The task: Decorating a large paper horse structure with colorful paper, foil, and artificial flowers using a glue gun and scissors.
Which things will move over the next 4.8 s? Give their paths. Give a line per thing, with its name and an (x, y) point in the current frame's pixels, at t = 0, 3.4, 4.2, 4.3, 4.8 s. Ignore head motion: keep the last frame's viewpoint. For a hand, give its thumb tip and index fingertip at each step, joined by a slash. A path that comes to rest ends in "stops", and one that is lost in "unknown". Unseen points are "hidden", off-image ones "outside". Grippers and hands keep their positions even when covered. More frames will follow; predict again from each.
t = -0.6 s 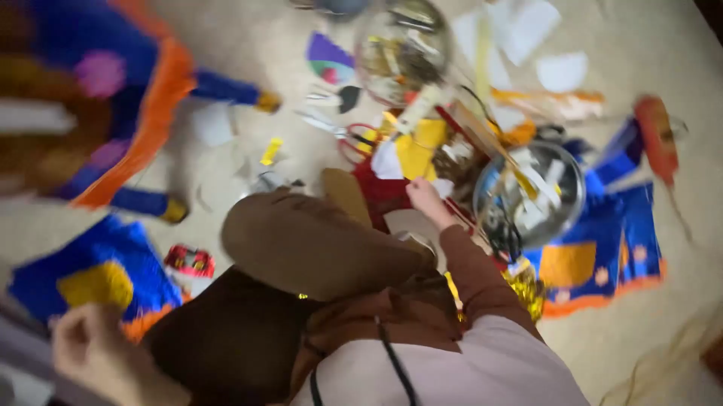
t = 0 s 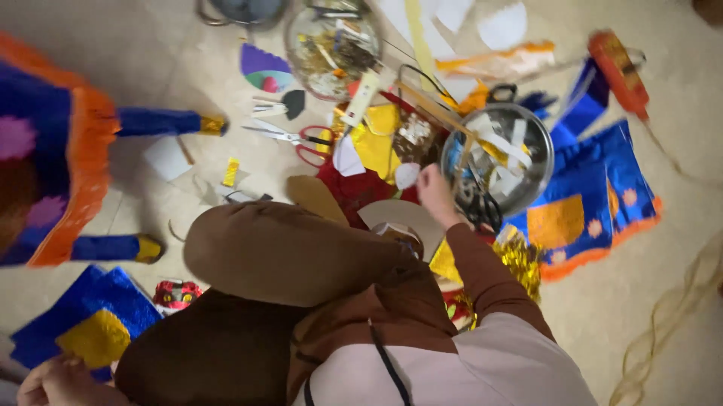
cream hot glue gun: (361, 99) (361, 99) (361, 99) (361, 99) (389, 29)
left hand: (46, 363)/(58, 366) (273, 376)/(273, 377) (164, 196)/(160, 192) (160, 198)/(157, 193) (168, 195)/(163, 193)
right hand: (420, 179)/(423, 179) (251, 157)/(236, 162) (371, 60)/(370, 61) (385, 50)/(383, 53) (381, 29)/(398, 40)

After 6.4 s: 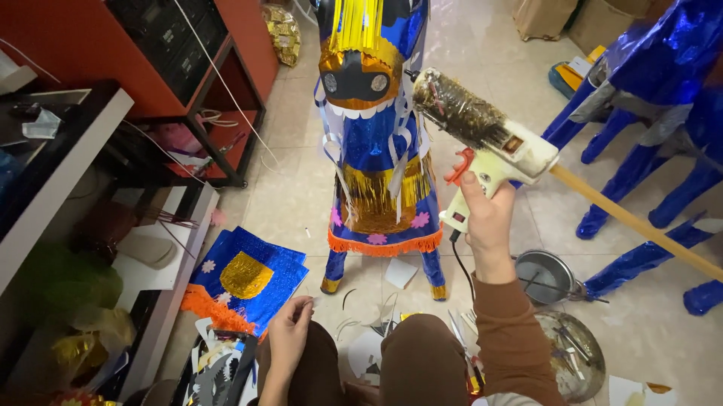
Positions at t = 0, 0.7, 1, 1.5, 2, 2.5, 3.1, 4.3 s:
cream hot glue gun: (486, 135) (482, 135) (491, 124) (459, 173) (439, 191) (455, 152) (474, 71) (458, 66)
small gold foil flower with white back: hidden hidden (322, 292) (379, 217) (392, 216) (398, 198) (401, 101) (391, 87)
left hand: (309, 307)/(310, 302) (309, 308)/(310, 303) (315, 296)/(317, 291) (378, 221)/(374, 209) (385, 214)/(392, 204) (388, 197)/(389, 197) (395, 99)/(387, 103) (385, 78)/(343, 12)
right hand: (466, 174)/(464, 161) (463, 173)/(466, 156) (470, 169)/(473, 148) (405, 216)/(409, 206) (399, 218)/(396, 213) (406, 197)/(409, 191) (410, 104)/(423, 91) (401, 91)/(405, 92)

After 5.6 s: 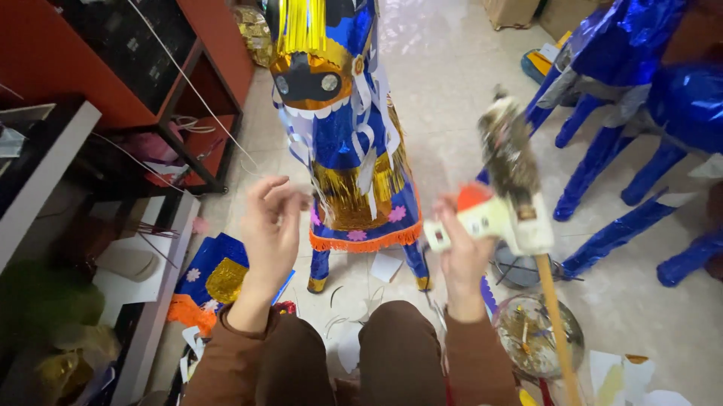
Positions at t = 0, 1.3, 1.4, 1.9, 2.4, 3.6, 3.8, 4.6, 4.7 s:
cream hot glue gun: (511, 186) (432, 268) (434, 270) (557, 347) hidden hidden hidden hidden hidden
small gold foil flower with white back: hidden (361, 211) (361, 212) (384, 223) (327, 240) (276, 159) (261, 134) (305, 67) (306, 68)
left hand: (296, 195)/(291, 175) (350, 220)/(355, 209) (349, 220)/(355, 209) (371, 231)/(368, 219) (326, 249)/(326, 246) (213, 221)/(203, 210) (259, 156)/(251, 140) (306, 91)/(298, 69) (309, 91)/(299, 70)
right hand: (441, 208)/(469, 189) (418, 305)/(419, 284) (420, 304)/(422, 284) (556, 390)/(552, 377) unknown

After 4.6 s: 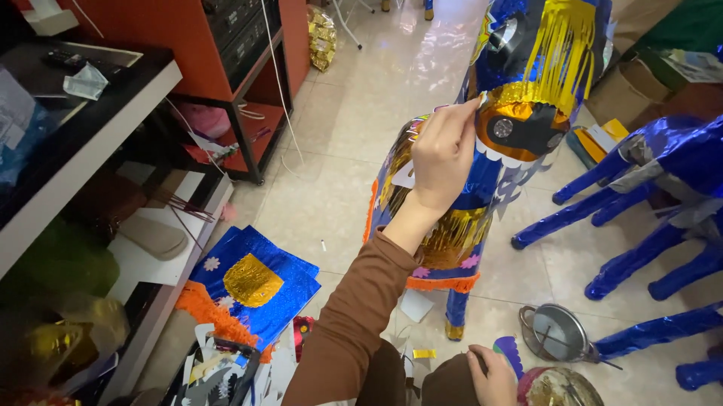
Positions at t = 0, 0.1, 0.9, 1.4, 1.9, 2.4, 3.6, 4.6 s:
left hand: (470, 119)/(477, 100) (471, 120)/(477, 101) (450, 127)/(463, 101) (461, 130)/(460, 98) (451, 133)/(438, 89) (421, 144)/(425, 152) (333, 300)/(332, 299) (442, 378)/(454, 361)
right hand: (470, 357)/(472, 350) (471, 357)/(472, 350) (562, 191)/(557, 175) (551, 157)/(553, 119) (565, 156)/(569, 122) (551, 170)/(562, 141) outside outside

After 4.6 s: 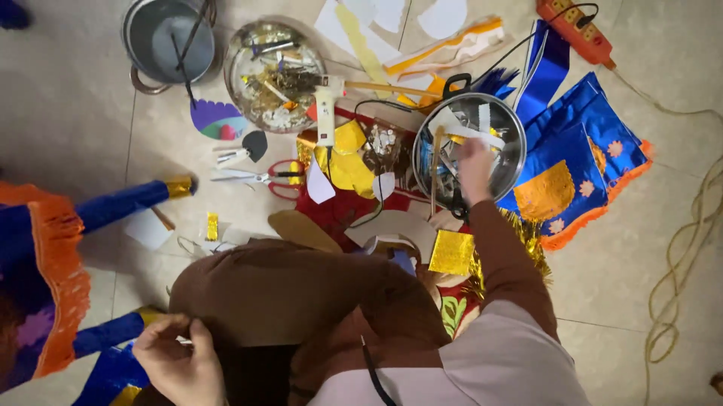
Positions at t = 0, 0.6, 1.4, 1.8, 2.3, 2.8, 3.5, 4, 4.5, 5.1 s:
blue foil paper cone: (495, 86) (495, 86) (497, 95) (505, 92) (509, 97) (498, 77) (321, 173) (218, 219) (224, 231) (213, 259)
blue foil paper cone: hidden hidden hidden hidden hidden (446, 78) (394, 75) (397, 84) stops
left hand: (197, 327)/(167, 324) (248, 265)/(237, 257) (232, 272)/(215, 264) (236, 270)/(221, 261) (236, 267)/(226, 262) (240, 259)/(231, 256) (294, 223)/(282, 204) (246, 199)/(252, 186) (241, 205)/(249, 189) (245, 225)/(254, 222)
right hand: (462, 149)/(464, 143) (496, 114)/(493, 115) (492, 119)/(489, 105) (503, 119)/(499, 99) (499, 106)/(502, 103) (493, 95)/(514, 87) (348, 180)/(358, 139) (371, 142)/(383, 121) (425, 115)/(419, 105) (265, 190)/(254, 160)

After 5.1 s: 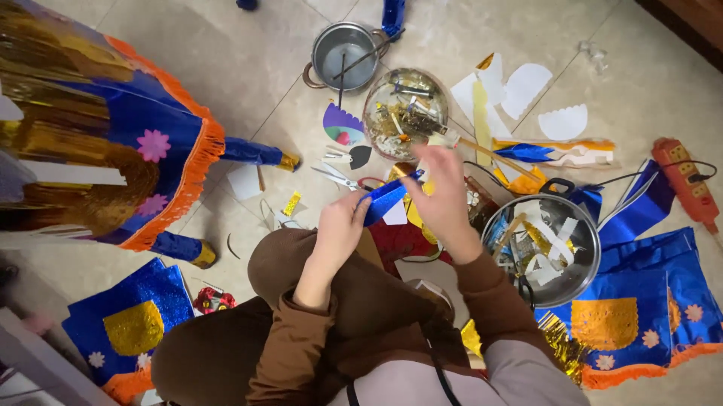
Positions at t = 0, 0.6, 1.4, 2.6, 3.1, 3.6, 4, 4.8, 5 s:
cream hot glue gun: (435, 135) (435, 135) (435, 135) (431, 137) (437, 135) (414, 200) (406, 204) (424, 186) (455, 173)
blue foil paper cone: (384, 198) (382, 185) (372, 170) (283, 156) (312, 159) (331, 162) (333, 167) (337, 171) (331, 169)
left hand: (368, 198)/(372, 200) (366, 192)/(368, 185) (370, 172)/(357, 169) (290, 183)/(294, 174) (322, 195)/(309, 175) (335, 194)/(323, 178) stops
right hand: (400, 177)/(410, 149) (432, 176)/(434, 168) (481, 184)/(467, 183) (419, 151)/(429, 154) (421, 161)/(449, 151) (418, 229)/(411, 211) (401, 238)/(409, 214) (417, 219)/(422, 210) (433, 194)/(439, 188)

